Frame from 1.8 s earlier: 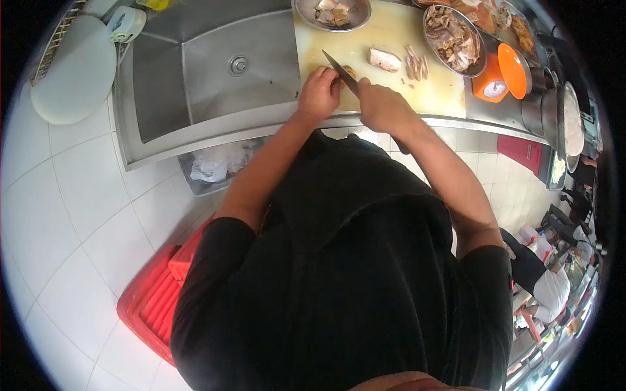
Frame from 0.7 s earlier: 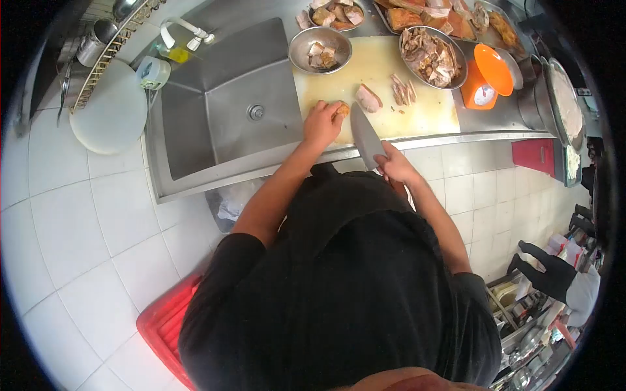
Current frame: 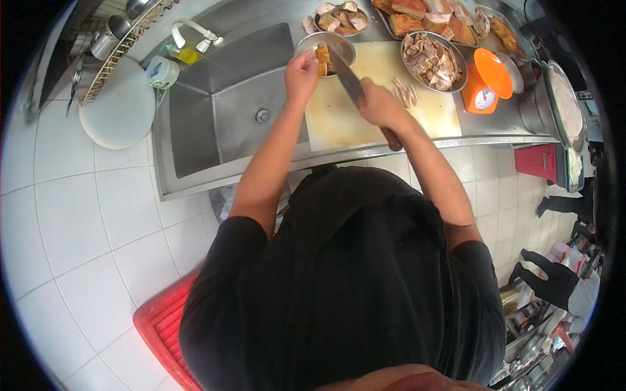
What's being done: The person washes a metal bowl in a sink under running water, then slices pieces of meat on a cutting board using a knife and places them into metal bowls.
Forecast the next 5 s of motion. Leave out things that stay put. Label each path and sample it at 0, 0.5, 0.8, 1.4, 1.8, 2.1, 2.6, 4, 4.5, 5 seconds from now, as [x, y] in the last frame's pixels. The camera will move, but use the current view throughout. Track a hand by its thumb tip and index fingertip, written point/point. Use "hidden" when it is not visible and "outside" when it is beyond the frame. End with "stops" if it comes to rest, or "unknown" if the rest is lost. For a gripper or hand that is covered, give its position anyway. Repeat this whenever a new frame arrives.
large kitchen knife: [348, 80] [387, 131] [386, 133] [385, 125] [395, 134] [378, 122] [362, 125] [346, 103] [346, 99] [362, 108]
pork chunk with golden skin: [366, 101] [363, 104] [351, 104] [342, 102] [347, 112] [346, 109] [331, 104] stops
left hand: [316, 62]/[311, 52] [356, 108]/[351, 98] [349, 105]/[341, 93] [345, 106]/[332, 94] [339, 104]/[338, 105] [332, 98]/[336, 106] [323, 93]/[324, 95] [325, 98]/[321, 92] stops
right hand: [363, 98]/[365, 92] [400, 151]/[402, 144] [398, 154]/[400, 147] [398, 145]/[400, 140] [409, 154]/[408, 146] [398, 144]/[393, 134] [385, 143]/[381, 134] [364, 111]/[367, 107] [363, 105]/[364, 104] [379, 113]/[380, 110]

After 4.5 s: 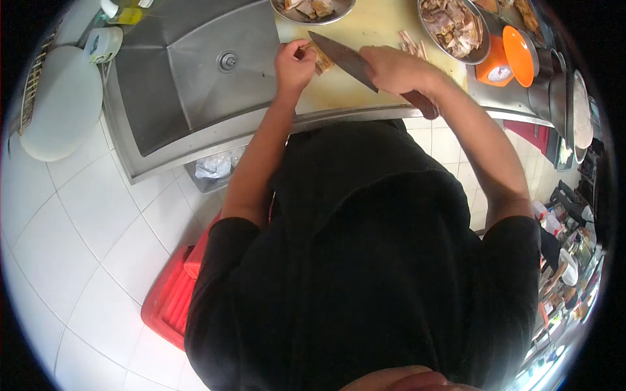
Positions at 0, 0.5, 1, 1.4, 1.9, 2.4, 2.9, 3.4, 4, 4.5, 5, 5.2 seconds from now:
large kitchen knife: [347, 60] [367, 72] [342, 54] [357, 74] [356, 79] [356, 81] [363, 77] [370, 78] [362, 69] [351, 61] [346, 66] [353, 68]
pork chunk with golden skin: [320, 59] [318, 56] [311, 45] [318, 50] [319, 49] [319, 65] [335, 68] [338, 70] [341, 74] stops
left hand: [311, 50]/[307, 42] [316, 52]/[305, 42] [318, 55]/[307, 38] [320, 77]/[309, 57] [321, 53]/[307, 33] [316, 67]/[307, 51] [336, 91]/[337, 73] [342, 79]/[336, 66] [336, 73]/[335, 66] stops
right hand: [370, 70]/[370, 67] [390, 83]/[390, 77] [377, 82]/[372, 71] [385, 96]/[385, 87] [377, 94]/[377, 87] [380, 100]/[381, 92] [390, 101]/[389, 93] [390, 96]/[393, 89] [384, 80]/[384, 73] [377, 76]/[376, 71] [370, 81]/[366, 74] [375, 85]/[371, 76]

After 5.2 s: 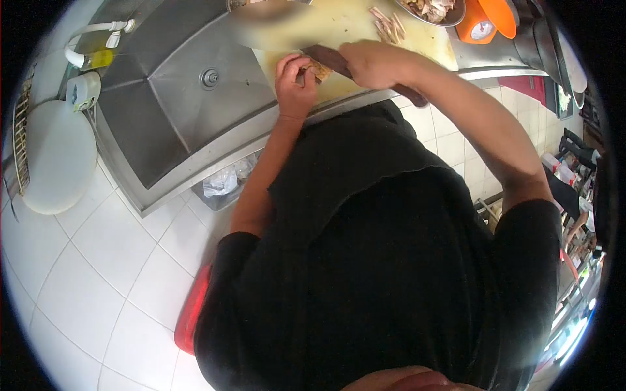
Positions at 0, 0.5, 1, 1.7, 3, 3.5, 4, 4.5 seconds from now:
large kitchen knife: [329, 58] [314, 54] [331, 65] [312, 50] [367, 28] [365, 50] [346, 52] [364, 81]
pork chunk with golden skin: [318, 70] [316, 72] [316, 73] [317, 69] [301, 76] [302, 79] [308, 79] [302, 77]
left hand: [309, 68]/[308, 60] [309, 68]/[307, 60] [311, 70]/[309, 63] [313, 72]/[310, 64] [295, 81]/[289, 73] [302, 84]/[293, 73] [310, 91]/[294, 70] [286, 78]/[272, 58]
right hand: [355, 70]/[349, 62] [342, 69]/[338, 59] [357, 81]/[354, 72] [336, 80]/[340, 71] [380, 53]/[380, 45] [383, 67]/[382, 60] [374, 64]/[369, 56] [393, 88]/[386, 79]

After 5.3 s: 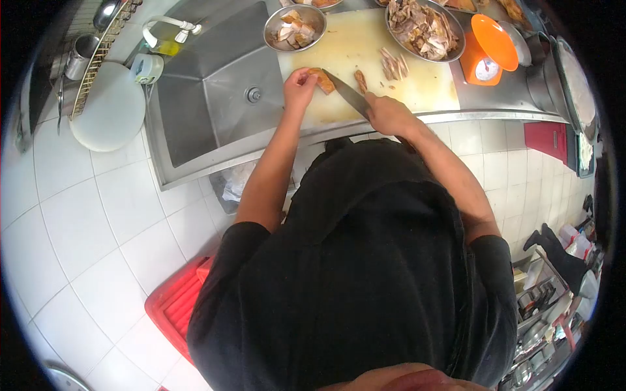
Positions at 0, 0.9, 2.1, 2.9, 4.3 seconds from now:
large kitchen knife: [350, 96] [334, 78] [331, 76] [374, 69] [373, 66]
pork chunk with golden skin: [322, 80] [325, 84] [328, 87] [318, 99] [301, 93]
left hand: [315, 76]/[309, 69] [320, 79]/[318, 74] [322, 82]/[320, 75] [307, 100]/[302, 91] [349, 82]/[352, 71]
right hand: [371, 112]/[372, 105] [357, 95]/[354, 89] [349, 100]/[350, 99] [384, 90]/[387, 80] [385, 107]/[388, 78]

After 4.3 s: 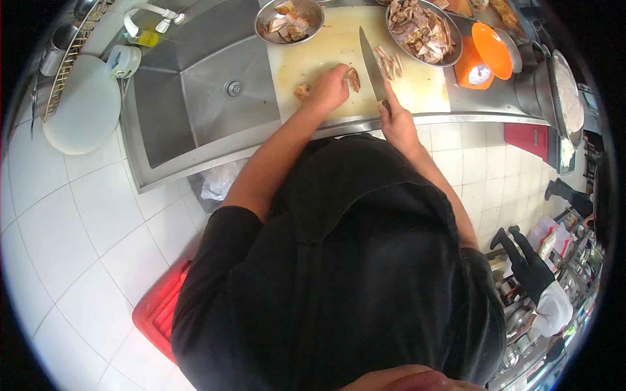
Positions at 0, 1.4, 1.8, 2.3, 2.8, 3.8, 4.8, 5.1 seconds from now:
large kitchen knife: [373, 66] [379, 53] [377, 61] [379, 39] [375, 47] [365, 59] [364, 83] [368, 70]
pork chunk with golden skin: [303, 92] [303, 92] [303, 92] [303, 92] [303, 92] [303, 92] [317, 95] [320, 75]
thin pork slice: [348, 76] [351, 70] [353, 73] [353, 76] [334, 81] hidden hidden hidden
left hand: [344, 80]/[347, 69] [347, 82]/[354, 78] [348, 84]/[352, 80] [349, 84]/[353, 78] [316, 73]/[318, 66] [288, 97]/[284, 83] [318, 104]/[318, 87] [319, 78]/[312, 72]
right hand: [382, 108]/[387, 79] [386, 88]/[396, 68] [382, 96]/[390, 74] [375, 84]/[390, 56] [373, 84]/[385, 60] [378, 101]/[381, 70] [377, 122]/[382, 98] [384, 109]/[386, 84]

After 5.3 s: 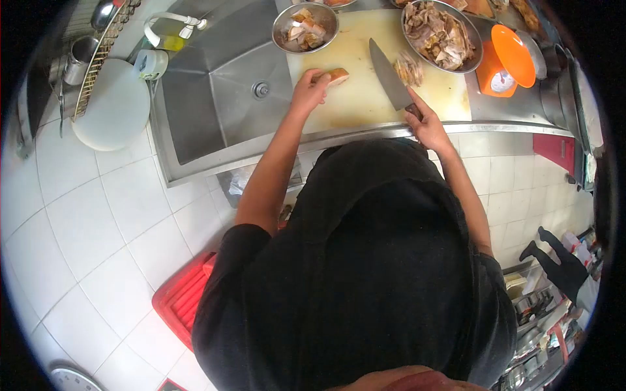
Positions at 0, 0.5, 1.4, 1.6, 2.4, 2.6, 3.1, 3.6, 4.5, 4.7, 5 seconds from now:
large kitchen knife: [389, 77] [391, 79] [359, 82] [332, 71] [318, 75] [320, 76] [319, 78] [310, 75] [312, 80] [311, 80] [313, 88]
pork chunk with golden skin: [334, 76] [332, 74] [319, 85] [314, 89] [305, 96] [307, 95] [313, 96] [298, 94] [291, 106] stops
left hand: [329, 77]/[322, 73] [319, 78]/[321, 87] [327, 96]/[316, 82] [324, 99]/[314, 86] [327, 101]/[314, 87] [327, 100]/[316, 88] [330, 99]/[319, 88] [323, 94]/[312, 85] [298, 95]/[286, 88] [303, 99]/[294, 89] [309, 109]/[297, 98]
right hand: [407, 116]/[408, 90] [409, 116]/[409, 90] [387, 119]/[382, 91] [365, 108]/[356, 79] [352, 105]/[337, 80] [353, 105]/[339, 80] [358, 108]/[341, 83] [349, 101]/[329, 77] [351, 102]/[328, 80] [351, 102]/[329, 80] [352, 106]/[329, 85]

